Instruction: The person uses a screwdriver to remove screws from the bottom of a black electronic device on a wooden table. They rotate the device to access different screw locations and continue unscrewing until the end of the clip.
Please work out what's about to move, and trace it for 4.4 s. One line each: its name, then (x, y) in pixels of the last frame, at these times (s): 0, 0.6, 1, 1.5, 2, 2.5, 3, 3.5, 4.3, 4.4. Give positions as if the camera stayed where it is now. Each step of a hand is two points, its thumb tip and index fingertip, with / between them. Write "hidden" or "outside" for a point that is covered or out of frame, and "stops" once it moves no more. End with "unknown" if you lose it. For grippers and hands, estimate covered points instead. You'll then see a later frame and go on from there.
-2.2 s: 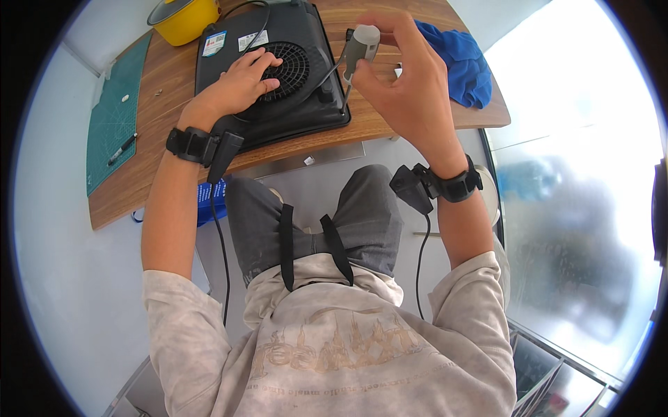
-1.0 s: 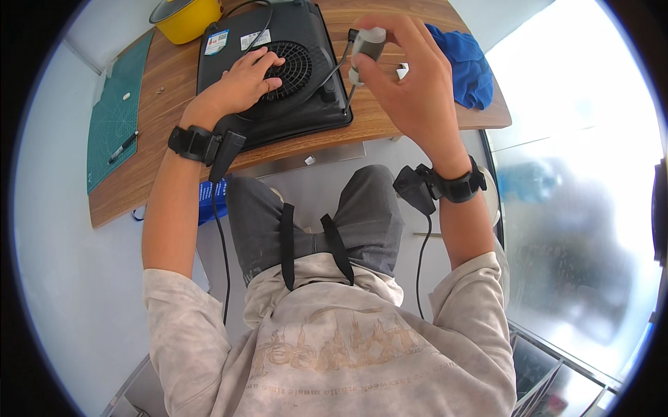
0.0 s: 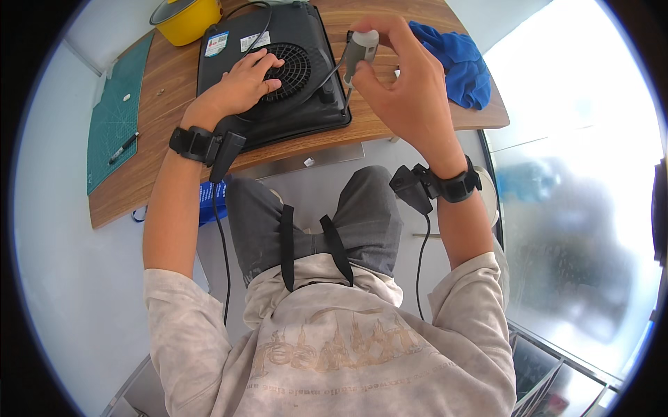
gray and white screwdriver: (357, 59) (358, 61) (366, 65) (369, 79) (393, 104) (367, 121) (364, 121) (363, 120) (377, 109) (378, 107)
left hand: (274, 83)/(277, 64) (274, 83)/(276, 64) (275, 83)/(277, 64) (276, 83)/(278, 64) (278, 79)/(284, 61) (325, 99)/(328, 85) (326, 93)/(326, 82) (326, 96)/(325, 85) (205, 117)/(211, 111) (207, 119)/(213, 112)
right hand: (351, 67)/(355, 30) (357, 71)/(348, 38) (365, 73)/(354, 40) (364, 93)/(358, 71) (379, 105)/(375, 99) (347, 129)/(348, 106) (343, 128)/(348, 108) (342, 128)/(348, 105) (354, 118)/(358, 94) (357, 117)/(360, 93)

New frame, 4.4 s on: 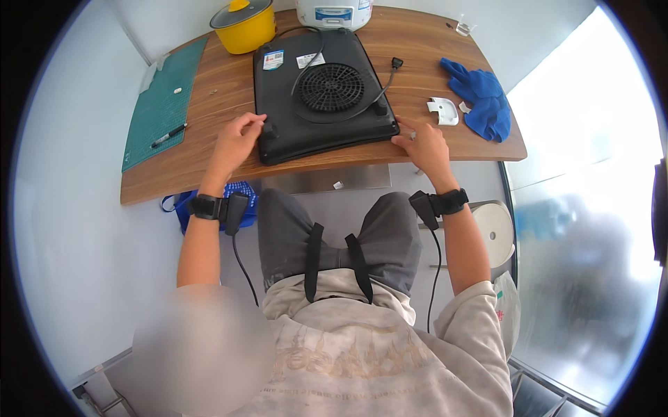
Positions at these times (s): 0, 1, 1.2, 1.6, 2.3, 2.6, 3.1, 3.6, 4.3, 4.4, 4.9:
black induction cooker: (319, 94) (319, 108) (315, 103) stops
gray and white screwdriver: (412, 134) (428, 112) (419, 101) (417, 96) (395, 130) (398, 128) (401, 133) (377, 125) (391, 130) (395, 134) (414, 154)
left hand: (260, 124)/(264, 119) (301, 176)/(302, 159) (313, 173)/(311, 156) (329, 162)/(324, 145) (332, 156)/(327, 141) (332, 156)/(327, 142) (332, 155)/(327, 141) (331, 155)/(327, 141) (333, 155)/(328, 139) (333, 155)/(329, 138) (344, 146)/(347, 125)
right hand: (393, 141)/(397, 121) (415, 119)/(409, 100) (410, 109)/(406, 92) (403, 102)/(411, 82) (398, 119)/(412, 100) (400, 116)/(415, 100) (400, 120)/(422, 108) (373, 127)/(376, 95) (386, 134)/(396, 99) (393, 135)/(404, 104) (413, 155)/(423, 138)

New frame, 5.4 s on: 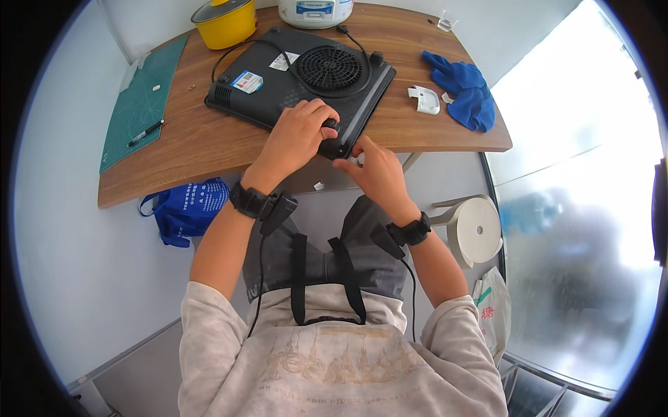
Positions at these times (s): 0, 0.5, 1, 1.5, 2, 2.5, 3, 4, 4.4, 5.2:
black induction cooker: (303, 88) (304, 87) (304, 83) (307, 83) (307, 86) (306, 85) (298, 95) (285, 107) (286, 109) (281, 104)
gray and white screwdriver: (360, 158) (364, 157) (365, 157) (373, 154) (395, 143) (380, 146) (404, 137) (399, 93) (418, 99) (332, 160)
left hand: (332, 131)/(333, 120) (337, 126)/(338, 113) (341, 127)/(340, 113) (307, 108)/(308, 99) (214, 107)/(210, 91) (209, 114)/(212, 96) (202, 153)/(209, 150) (246, 192)/(256, 193) (273, 194)/(283, 195) (300, 185)/(311, 181)
right hand: (336, 168)/(358, 156) (340, 162)/(363, 153) (343, 160)/(363, 152) (347, 159)/(367, 150) (377, 150)/(385, 132) (361, 155)/(371, 131) (392, 145)/(389, 122) (394, 99)/(388, 90) (396, 95)/(397, 86) (332, 132)/(361, 130)

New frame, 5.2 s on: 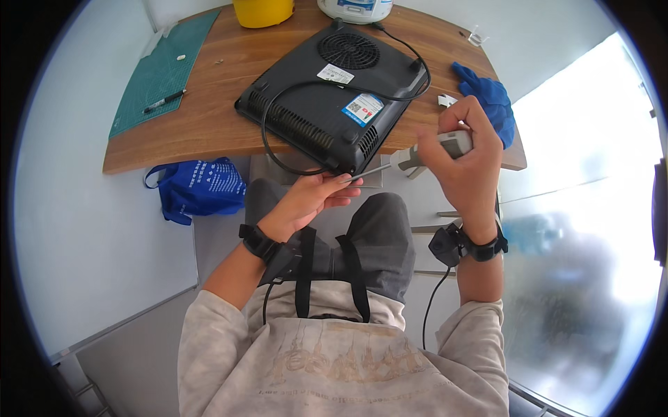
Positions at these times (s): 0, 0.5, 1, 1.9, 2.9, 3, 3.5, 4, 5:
gray and white screwdriver: (415, 155) (415, 145) (412, 140) (385, 115) (364, 112) (366, 113) (348, 133) (343, 138) (403, 142)
right hand: (421, 129)/(447, 133) (423, 123)/(442, 124) (408, 119)/(431, 111) (368, 120)/(388, 79) (351, 106)/(359, 80) (354, 110)/(354, 82) (329, 152)/(345, 122) (330, 148)/(352, 129) (389, 150)/(413, 121)

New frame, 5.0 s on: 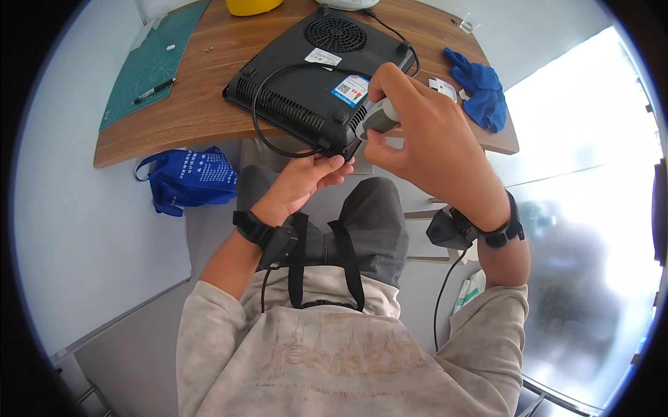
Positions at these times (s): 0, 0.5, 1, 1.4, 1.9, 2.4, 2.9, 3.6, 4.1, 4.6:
gray and white screwdriver: (374, 121) (397, 103) (406, 110) (425, 134) (422, 149) (413, 158) (411, 149) (399, 111) (414, 119) (414, 127)
left hand: (338, 157)/(346, 154) (348, 148)/(354, 150) (351, 147)/(357, 148) stops
right hand: (359, 130)/(383, 99) (383, 104)/(409, 74) (394, 98)/(419, 91) (436, 122)/(452, 121) (418, 138)/(442, 146) (394, 155)/(429, 163) (390, 143)/(411, 132) (391, 117)/(405, 95) (405, 121)/(427, 97) (408, 127)/(429, 107)

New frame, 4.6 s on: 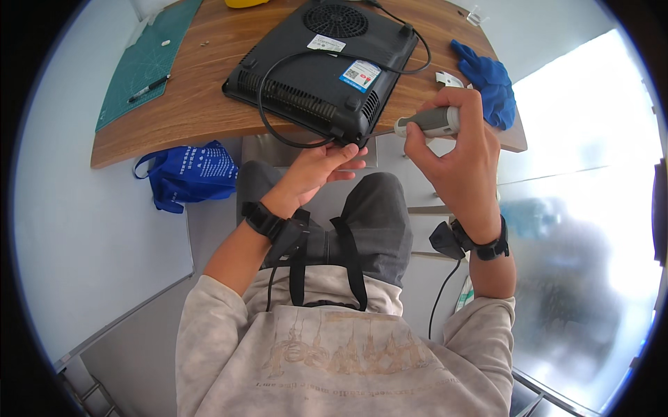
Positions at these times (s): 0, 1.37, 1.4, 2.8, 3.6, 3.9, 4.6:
gray and white screwdriver: (417, 124) (409, 157) (407, 153) (420, 109) (422, 98) (411, 87) (391, 98)
right hand: (411, 124)/(434, 102) (403, 169)/(421, 149) (404, 166)/(421, 145) (420, 95)/(446, 78) (424, 87)/(444, 62) (410, 82)/(425, 48) (396, 99)/(395, 59)

